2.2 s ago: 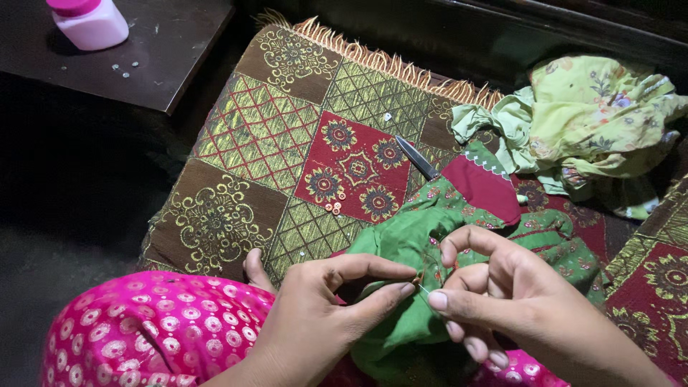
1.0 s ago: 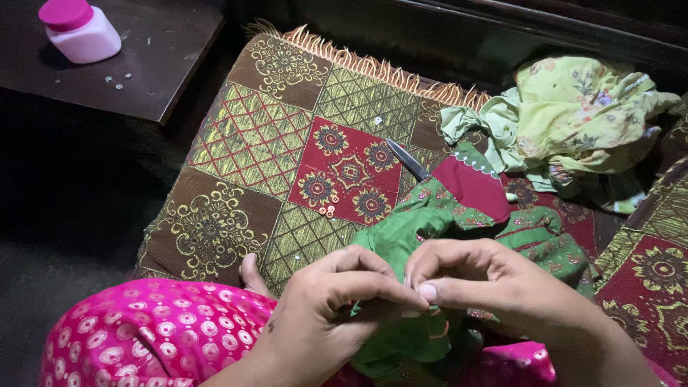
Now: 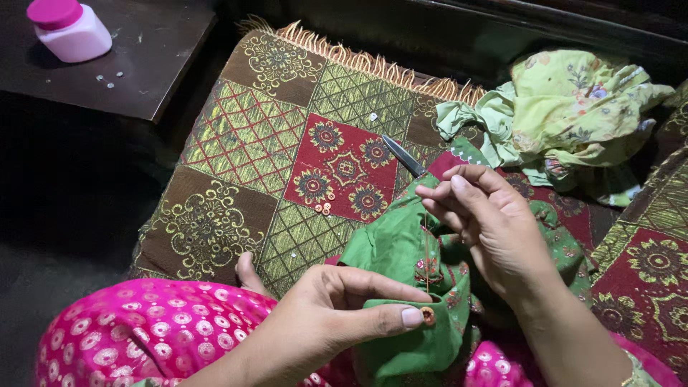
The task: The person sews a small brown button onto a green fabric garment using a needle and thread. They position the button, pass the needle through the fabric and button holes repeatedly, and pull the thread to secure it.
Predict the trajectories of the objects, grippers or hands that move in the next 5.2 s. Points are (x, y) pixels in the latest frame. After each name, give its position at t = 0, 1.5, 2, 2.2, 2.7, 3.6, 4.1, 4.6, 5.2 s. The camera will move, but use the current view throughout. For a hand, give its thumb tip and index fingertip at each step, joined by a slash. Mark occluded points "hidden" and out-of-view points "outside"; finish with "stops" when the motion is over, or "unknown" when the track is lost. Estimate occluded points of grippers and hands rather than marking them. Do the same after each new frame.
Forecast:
green garment with red patch: (435, 264) (433, 263) (426, 252) (436, 245) (427, 252) (428, 249) (425, 248) stops
small brown button: (428, 316) (420, 308) (421, 268) (450, 253) (409, 272) (410, 289) stops
left hand: (408, 314)/(426, 304) (402, 309)/(419, 298) (392, 294)/(395, 269) (396, 307)/(382, 294) (383, 271)/(389, 259) (385, 279)/(401, 282) (384, 275)/(397, 283) (386, 275)/(399, 283) (387, 274)/(403, 286)
right hand: (463, 179)/(451, 176) (436, 201)/(423, 195) (442, 280)/(432, 274) (467, 269)/(460, 262) (432, 299)/(429, 282) (455, 290)/(432, 261) (454, 296)/(430, 270) (462, 305)/(428, 277) (455, 302)/(426, 273)

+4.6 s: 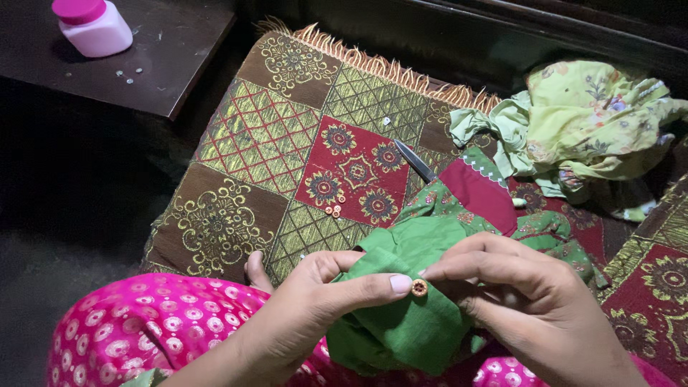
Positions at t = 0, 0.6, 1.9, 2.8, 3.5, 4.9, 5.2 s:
small brown button: (419, 287) (423, 289) (425, 291) (420, 290) (418, 290) (426, 302) (426, 306)
left hand: (398, 277)/(410, 286) (399, 276)/(413, 289) (406, 288)/(417, 293) (403, 290)/(416, 293) (403, 289)/(414, 296) (406, 307)/(420, 301) (405, 311)/(423, 303)
right hand: (472, 310)/(439, 280) (465, 308)/(437, 277) (464, 297)/(434, 273) (461, 302)/(436, 279) (459, 298)/(435, 277) (456, 309)/(441, 288) (455, 298)/(442, 278)

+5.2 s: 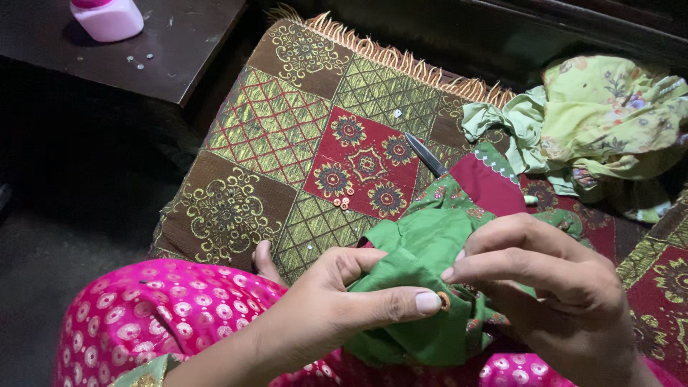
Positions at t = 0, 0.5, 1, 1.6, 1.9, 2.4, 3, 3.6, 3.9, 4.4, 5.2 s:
green garment with red patch: (445, 252) (445, 252) (445, 252) (445, 240) (432, 241) (457, 259) (462, 260) (459, 258) (450, 249) (456, 250) (456, 251)
small brown button: (443, 301) (443, 299) (441, 294) (425, 262) (424, 263) (422, 265) (426, 266) (417, 252) (424, 255) (429, 262) (431, 263)
sewing needle with thread: hidden hidden hidden hidden hidden (585, 177) (547, 166) (499, 218) (477, 242) (443, 279) (441, 277)
left hand: (422, 305)/(439, 298) (421, 299)/(437, 296) (420, 295)/(433, 293) (412, 262)/(414, 263) (407, 263)/(412, 262) (416, 261)/(410, 270) (422, 263)/(423, 272) (408, 251)/(416, 255) (407, 259)/(416, 265) (413, 265)/(424, 263) (420, 270)/(431, 260)
right hand: (472, 294)/(460, 273) (476, 303)/(460, 281) (476, 299)/(461, 280) (447, 282)/(441, 251) (437, 279)/(428, 251) (581, 182)/(583, 178) (544, 173)/(545, 167) (485, 242)/(472, 211) (458, 307)/(468, 267) (463, 300)/(486, 270) (459, 295)/(482, 267)

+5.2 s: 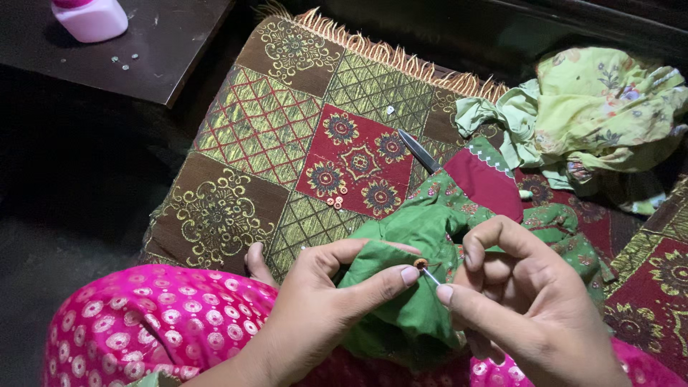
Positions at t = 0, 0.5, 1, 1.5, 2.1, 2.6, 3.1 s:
green garment with red patch: (445, 252) (444, 252) (440, 250) (438, 253) (435, 247) (429, 247) (428, 257)
sewing needle with thread: (432, 277) (429, 280) hidden hidden (419, 247) (430, 242) (433, 225)
left hand: (409, 272)/(421, 261) (404, 283)/(414, 268) (407, 290)/(422, 272) (403, 284)/(420, 269) (399, 285)/(417, 266) (403, 290)/(414, 273) (395, 301)/(421, 287)
right hand: (450, 295)/(472, 267) (446, 296)/(468, 271) (437, 285)/(460, 266) (427, 283)/(445, 255) (439, 254)/(423, 259) (436, 261)/(424, 267) (439, 239)/(427, 241)

